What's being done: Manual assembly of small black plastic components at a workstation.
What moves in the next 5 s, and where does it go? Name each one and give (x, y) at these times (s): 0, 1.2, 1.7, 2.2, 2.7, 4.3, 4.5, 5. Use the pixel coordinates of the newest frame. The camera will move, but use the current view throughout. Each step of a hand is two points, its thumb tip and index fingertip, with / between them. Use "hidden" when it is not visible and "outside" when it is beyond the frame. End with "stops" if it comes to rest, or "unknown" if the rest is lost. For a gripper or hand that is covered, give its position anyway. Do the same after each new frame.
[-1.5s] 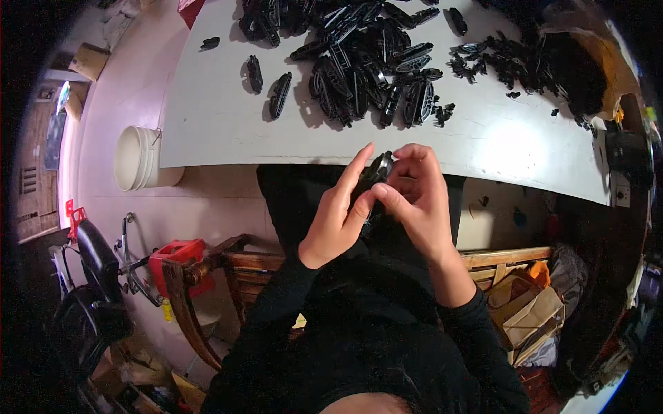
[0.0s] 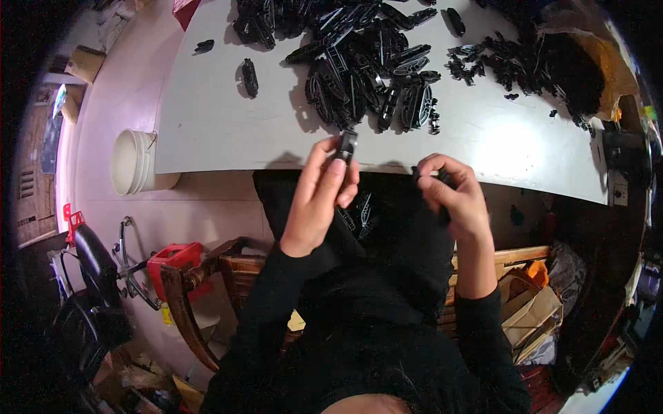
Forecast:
black oval plastic housing: (441, 197) (457, 183) (453, 184) (416, 207) (405, 220) hidden hidden hidden
black oval plastic housing: (344, 153) (452, 179) (450, 182) (415, 208) (404, 224) hidden hidden hidden
black oval plastic housing: hidden hidden (330, 122) (373, 153) (385, 190) hidden hidden hidden
black oval plastic housing: hidden hidden hidden hidden hidden (361, 148) (374, 158) (420, 164)
small black plastic insert: (434, 122) (434, 122) (429, 147) (389, 177) hidden hidden hidden hidden
left hand: (340, 160)/(348, 139) (332, 136)/(339, 102) (331, 131)/(331, 112) (364, 163)/(368, 135) (376, 207)/(384, 162) (351, 165)/(353, 132) (374, 184)/(368, 137) (362, 153)/(373, 118)
right hand: (420, 181)/(422, 175) (449, 147)/(447, 150) (434, 152)/(434, 148) (387, 187)/(391, 185) (379, 197)/(384, 191) (379, 189)/(378, 182) (381, 180)/(382, 165) (430, 156)/(428, 148)

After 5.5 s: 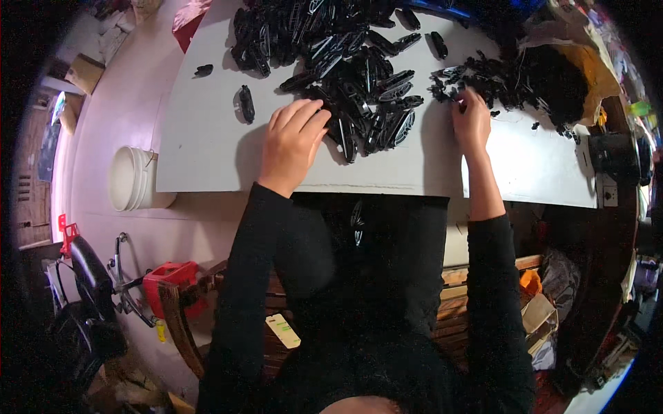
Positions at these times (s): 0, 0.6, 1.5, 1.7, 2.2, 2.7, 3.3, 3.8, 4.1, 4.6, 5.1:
black oval plastic housing: (461, 106) (475, 134) (386, 205) (393, 203) (413, 198) (469, 129) (437, 167) (392, 215) (392, 220) hidden hidden
black oval plastic housing: hidden (326, 165) (352, 173) (361, 177) (386, 192) (468, 133) (434, 172) (388, 221) (389, 226) hidden hidden
black oval plastic housing: hidden (344, 137) (344, 137) (344, 137) (344, 137) (348, 134) (346, 158) (363, 162) (371, 183) hidden hidden
black oval plastic housing: hidden hidden hidden hidden hidden hidden (321, 123) (321, 123) (321, 123) (321, 123) (318, 145)
left hand: (320, 129)/(326, 112) (332, 169)/(333, 154) (344, 185)/(345, 153) (363, 201)/(354, 155) (383, 212)/(385, 165) (356, 150)/(336, 110) (341, 170)/(345, 151) (370, 186)/(351, 140) (366, 201)/(362, 157) (331, 160)/(329, 135) (322, 153)/(312, 135)
right hand: (456, 103)/(459, 95) (461, 126)/(468, 133) (370, 206)/(367, 193) (373, 204)/(365, 189) (382, 198)/(386, 196) (469, 96)/(467, 94) (467, 107)/(467, 104) (371, 182)/(371, 184) (371, 189)/(374, 192) (417, 160)/(410, 153) (445, 112)/(444, 107)

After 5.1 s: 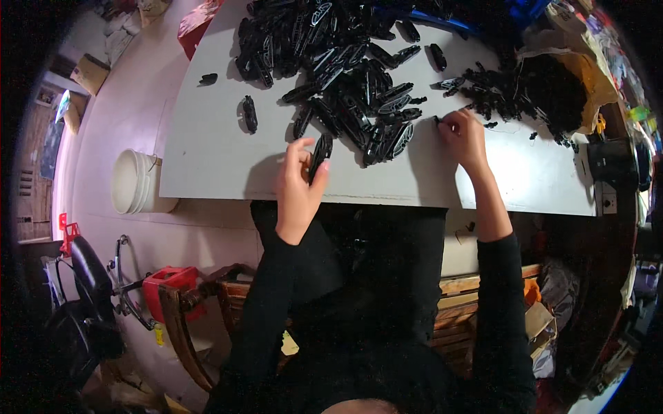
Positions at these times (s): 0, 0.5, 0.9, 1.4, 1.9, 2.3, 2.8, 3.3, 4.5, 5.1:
black oval plastic housing: (321, 155) (369, 162) (368, 170) (393, 198) (453, 148) (448, 192) (406, 207) (410, 200) (438, 109) (444, 197)
black oval plastic housing: hidden hidden hidden hidden (335, 120) (336, 151) (365, 173) (378, 185) (436, 108) (439, 205)
black oval plastic housing: (302, 121) (302, 121) (302, 121) (302, 121) (302, 121) (302, 121) (302, 121) (302, 121) (292, 122) (356, 176)
small black plastic insert: (439, 121) (411, 179) (376, 200) hidden hidden hidden hidden hidden hidden hidden
small black plastic insert: hidden (442, 140) (442, 140) (442, 140) (444, 145) (424, 178) (380, 200) hidden hidden hidden
left hand: (325, 163)/(316, 146) (365, 180)/(365, 158) (363, 184)/(362, 153) (387, 213)/(390, 169) (342, 128)/(334, 118) (336, 161)/(337, 144) (361, 188)/(363, 158) (379, 206)/(374, 167) (297, 137)/(291, 122) (353, 177)/(359, 160)
right hand: (446, 125)/(445, 120) (416, 180)/(414, 181) (379, 205)/(382, 198) (389, 199)/(396, 198) (441, 149)/(448, 141) (429, 184)/(429, 180) (378, 207)/(382, 202) (382, 200)/(391, 177) (436, 108)/(435, 98) (425, 178)/(423, 175)

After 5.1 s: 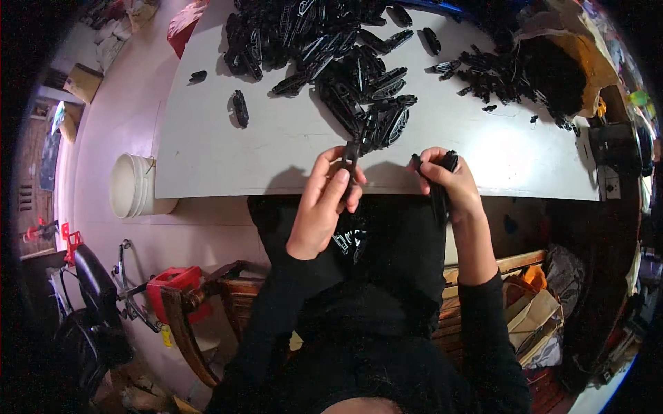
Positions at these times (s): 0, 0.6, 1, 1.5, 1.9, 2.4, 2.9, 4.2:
black oval plastic housing: (443, 184) (400, 197) (406, 195) (393, 211) hidden hidden hidden hidden
black oval plastic housing: (438, 193) (397, 199) (403, 198) (387, 210) hidden hidden hidden hidden
black oval plastic housing: (349, 166) (364, 173) (367, 182) (368, 209) hidden hidden hidden hidden
black oval plastic housing: (239, 109) (239, 109) (239, 109) (239, 109) (231, 111) (272, 126) (367, 173) (473, 129)
small black plastic insert: (416, 162) (372, 188) hidden hidden hidden hidden hidden hidden
small black plastic insert: hidden hidden hidden hidden hidden (461, 122) (402, 185) hidden
left hand: (346, 167)/(353, 149) (364, 188)/(359, 148) (372, 202)/(360, 155) (365, 228)/(367, 183) (239, 117)/(227, 108) (260, 128)/(262, 126) (362, 179)/(367, 164) (346, 134)/(345, 119)
right hand: (422, 165)/(421, 162) (376, 198)/(374, 188) (372, 195)/(379, 188) (363, 216)/(367, 209) (407, 180)/(406, 174) (458, 125)/(463, 126) (406, 193)/(407, 192) (473, 110)/(467, 108)

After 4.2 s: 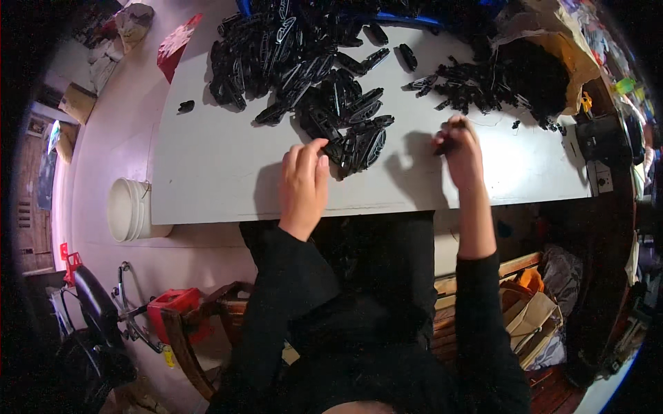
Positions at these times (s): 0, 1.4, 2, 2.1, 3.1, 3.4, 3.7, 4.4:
black oval plastic housing: (449, 143) (379, 214) (439, 97) (435, 94) (409, 98) (411, 100) (399, 102) (409, 108)
black oval plastic housing: (321, 140) (359, 191) (440, 101) (436, 97) (411, 100) (414, 101) (402, 104) (412, 109)
black oval plastic housing: hidden hidden (324, 119) (321, 118) (326, 177) (323, 178) (329, 181) (322, 186)
left hand: (324, 160)/(322, 145) (356, 213)/(349, 170) (320, 135)/(332, 113) (320, 135)/(330, 114) (330, 185)/(333, 164) (330, 186)/(331, 163) (333, 190)/(334, 167) (328, 193)/(330, 173)
right hand: (448, 124)/(443, 121) (360, 201)/(365, 199) (432, 100)/(434, 87) (431, 99)/(432, 85) (405, 99)/(408, 89) (406, 103)/(409, 93) (395, 105)/(398, 94) (400, 110)/(404, 106)

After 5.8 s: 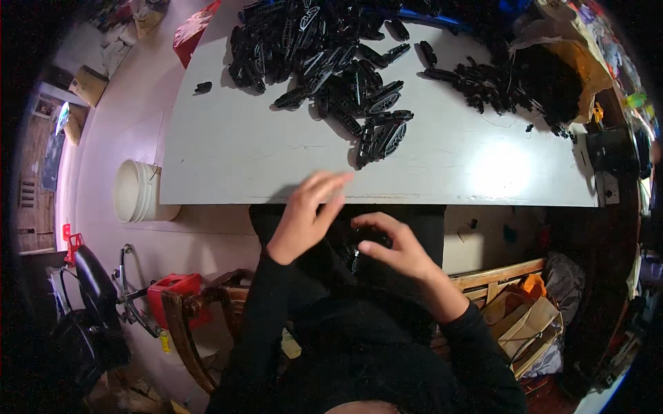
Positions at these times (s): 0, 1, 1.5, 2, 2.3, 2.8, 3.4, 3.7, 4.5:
black oval plastic housing: (345, 122) (354, 170) (370, 182) (374, 181) (386, 193) (425, 191) (445, 178) (435, 207) (423, 208)
black oval plastic housing: (365, 147) (365, 147) (365, 147) (365, 147) (365, 147) (365, 147) (343, 149) (370, 174) (390, 191)
small black plastic insert: hidden (451, 150) (428, 188) (379, 206) hidden hidden hidden hidden hidden
small black plastic insert: hidden (436, 141) (436, 141) (436, 141) (436, 141) (436, 141) (423, 161) (408, 193) hidden
left hand: (342, 201)/(353, 175) (354, 178)/(352, 155) (367, 188)/(372, 170) (367, 196)/(368, 161) (383, 214)/(382, 172) (379, 184)/(379, 165) (346, 152)/(336, 140) (372, 180)/(370, 166) (389, 210)/(381, 163)
right hand: (365, 236)/(361, 220) (452, 153)/(456, 144) (430, 191)/(432, 187) (385, 218)/(384, 215) (391, 211)/(387, 203) (429, 184)/(428, 180) (425, 164)/(427, 161) (413, 197)/(414, 192) (391, 203)/(398, 195)

